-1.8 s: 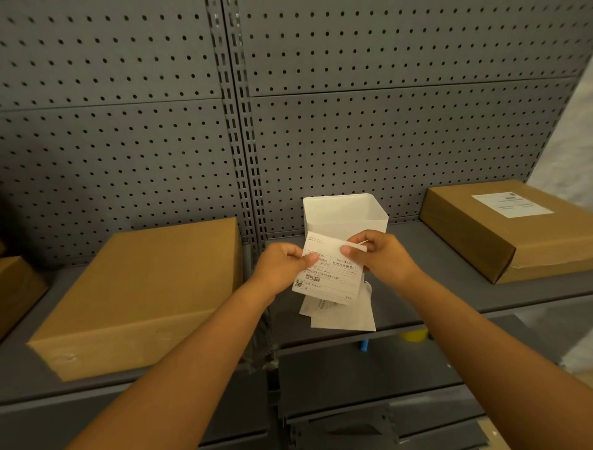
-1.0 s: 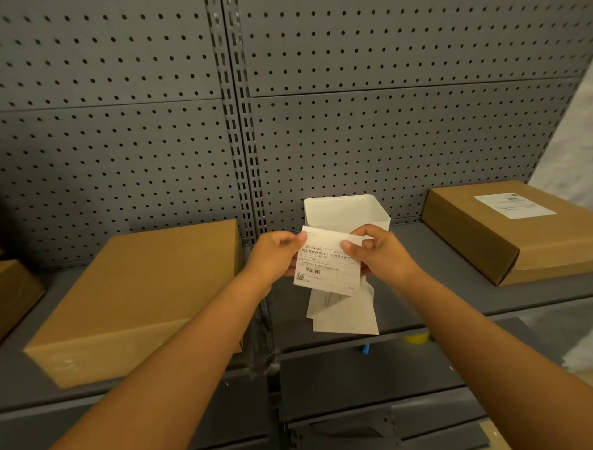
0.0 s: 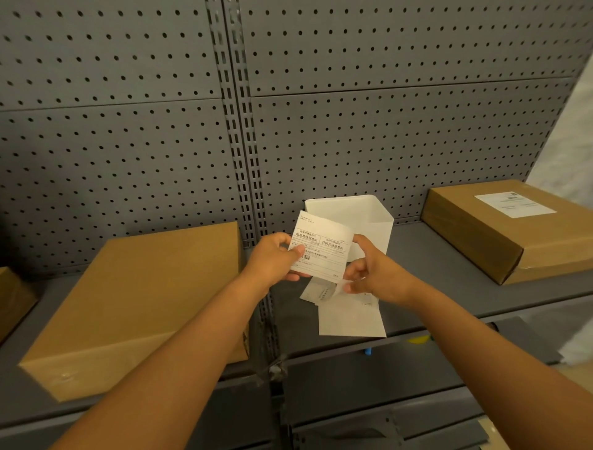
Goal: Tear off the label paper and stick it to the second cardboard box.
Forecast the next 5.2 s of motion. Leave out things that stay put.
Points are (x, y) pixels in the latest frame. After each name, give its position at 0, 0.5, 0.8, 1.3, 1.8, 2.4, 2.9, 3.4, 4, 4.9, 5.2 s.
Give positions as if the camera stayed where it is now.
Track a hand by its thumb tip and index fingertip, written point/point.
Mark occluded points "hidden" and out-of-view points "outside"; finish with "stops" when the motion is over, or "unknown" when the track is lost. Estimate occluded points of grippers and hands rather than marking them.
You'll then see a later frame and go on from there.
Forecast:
white printed shipping label: (322, 246) (324, 243) (325, 230) (318, 218) (321, 216) (321, 213) (320, 238) (318, 238) (310, 232) (310, 268) (309, 269)
left hand: (303, 246)/(303, 247) (305, 241)/(306, 245) (308, 232)/(309, 238) (302, 234)/(302, 233) (303, 235)/(289, 228) (352, 254)/(336, 246) (321, 236)/(325, 235) (323, 237)/(325, 234) (325, 237)/(325, 238) (326, 241)/(327, 238) (319, 245)/(324, 241)
right hand: (341, 290)/(339, 238) (338, 281)/(334, 262) (344, 245)/(344, 254) (339, 252)/(339, 244) (341, 237)/(341, 240) (333, 232)/(336, 239) (332, 237)/(329, 237) (330, 238)/(331, 238) (330, 237)/(333, 234) (332, 240)/(326, 245) (329, 243)/(323, 248)

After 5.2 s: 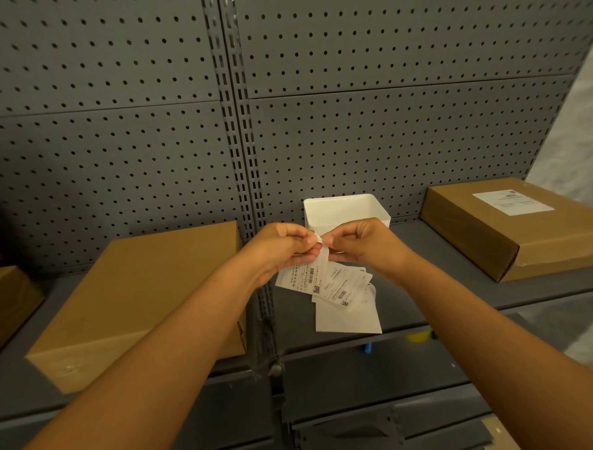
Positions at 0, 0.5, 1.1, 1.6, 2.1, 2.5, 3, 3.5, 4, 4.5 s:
white printed shipping label: (305, 266) (306, 266) (301, 264) (305, 258) (304, 267) (306, 262) (303, 269) (311, 239) (310, 227) (318, 249)
left hand: (315, 243)/(320, 239) (314, 242)/(320, 242) (315, 241)/(320, 241) (315, 242)/(320, 242) (319, 246)/(321, 243) (314, 243)/(318, 243) (316, 247)/(320, 246) (305, 234)/(290, 224) (288, 237)/(286, 232) (296, 240)/(293, 236)
right hand: (324, 241)/(319, 246) (325, 241)/(322, 245) (324, 244)/(322, 245) (322, 244)/(321, 245) (326, 245)/(326, 247) (325, 240)/(324, 243) (325, 248)/(325, 250) (335, 223)/(334, 234) (348, 219)/(345, 230) (333, 225)/(337, 220)

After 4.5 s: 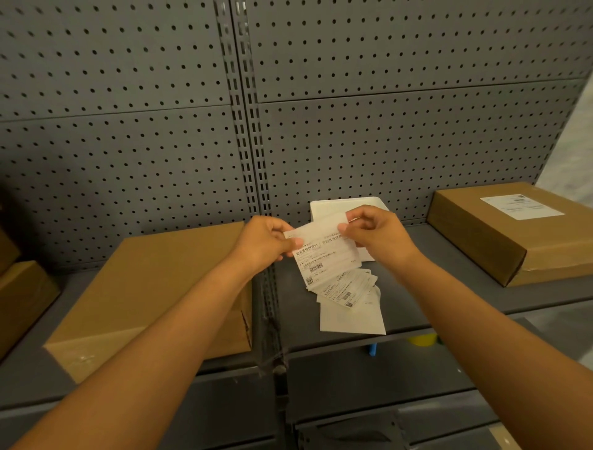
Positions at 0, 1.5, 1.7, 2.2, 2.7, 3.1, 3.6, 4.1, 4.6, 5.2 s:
white printed shipping label: (323, 250) (307, 221) (309, 223) (302, 226) (291, 258) (288, 266) (288, 266) (290, 270) stops
left hand: (302, 240)/(299, 237) (290, 211)/(293, 219) (292, 211)/(294, 220) (310, 221)/(298, 209) (314, 227)/(307, 230) (323, 236)/(313, 236) (315, 236)/(314, 238) (318, 240)/(317, 241) (317, 242)/(315, 245) (316, 246)/(316, 248)
right hand: (338, 226)/(342, 221) (308, 242)/(315, 231) (300, 247)/(308, 232) (318, 220)/(318, 221) (319, 231)/(315, 232) (313, 239)/(314, 241) (317, 240)/(315, 242) (322, 245)/(320, 247) (320, 247)/(317, 250) (320, 250)/(317, 253)

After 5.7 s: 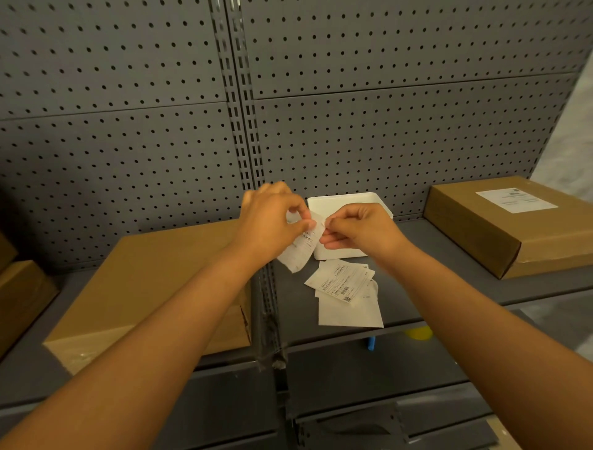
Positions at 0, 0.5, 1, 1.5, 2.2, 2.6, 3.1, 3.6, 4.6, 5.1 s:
white printed shipping label: (300, 243) (310, 233) (296, 213) (269, 206) (279, 209) (293, 210) (295, 197) (250, 209) (166, 253) (169, 260)
blank white label backing paper: hidden hidden (330, 217) (338, 205) (339, 206) hidden hidden hidden hidden hidden
left hand: (313, 220)/(308, 214) (313, 219)/(315, 221) (271, 202)/(274, 208) (233, 194)/(234, 198) (259, 181)/(263, 182) (278, 186)/(282, 189) (268, 196)/(258, 193) (215, 212)/(218, 218) (134, 250)/(124, 244) (141, 254)/(128, 251)
right hand: (326, 224)/(324, 228) (322, 223)/(318, 225) (348, 216)/(346, 219) (373, 204)/(374, 207) (357, 197)/(362, 207) (287, 213)/(300, 202) (319, 180)/(325, 185) (274, 196)/(275, 202) (192, 242)/(204, 233) (195, 250)/(197, 246)

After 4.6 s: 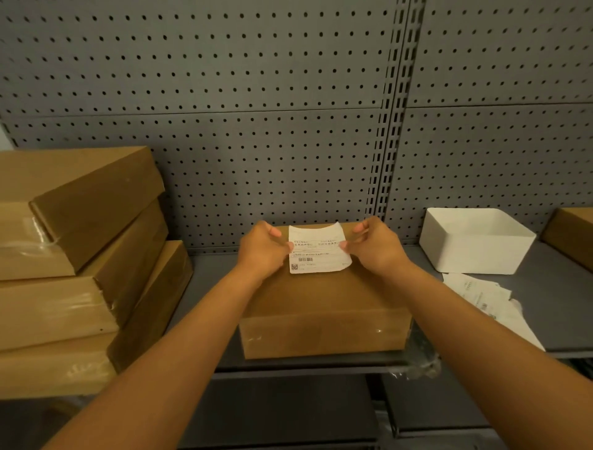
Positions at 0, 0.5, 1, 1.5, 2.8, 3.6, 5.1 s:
left hand: (290, 242)/(279, 236) (291, 247)/(282, 243) (289, 251)/(284, 246) (289, 244)/(279, 242) (293, 263)/(288, 239) (288, 258)/(294, 234) (312, 256)/(309, 243)
right hand: (343, 240)/(355, 233) (341, 249)/(347, 245) (341, 250)/(347, 246) (349, 249)/(347, 245) (351, 258)/(344, 237) (352, 257)/(339, 234) (315, 255)/(312, 238)

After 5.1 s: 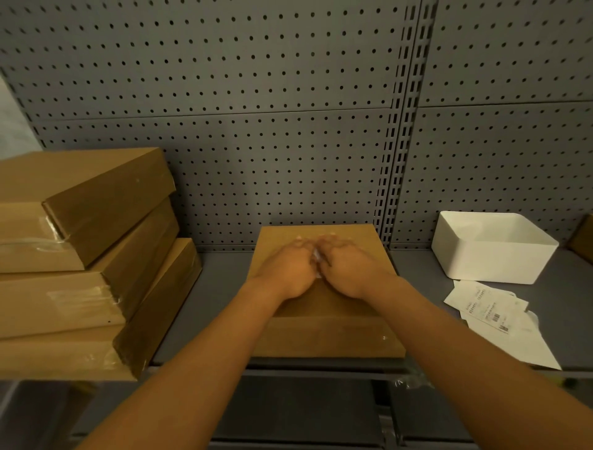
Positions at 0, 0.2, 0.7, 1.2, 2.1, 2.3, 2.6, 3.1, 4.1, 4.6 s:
left hand: (315, 258)/(314, 244) (289, 251)/(288, 258) (304, 258)/(305, 241) (284, 259)/(283, 239) (311, 277)/(313, 255) (300, 279)/(304, 258) (291, 279)/(298, 262) (312, 251)/(312, 234) (299, 269)/(303, 249) (267, 263)/(262, 260)
right hand: (318, 257)/(317, 239) (348, 251)/(348, 243) (322, 261)/(320, 244) (354, 257)/(356, 245) (330, 277)/(327, 256) (347, 272)/(344, 255) (352, 274)/(346, 261) (318, 253)/(316, 236) (332, 272)/(325, 249) (370, 262)/(377, 263)

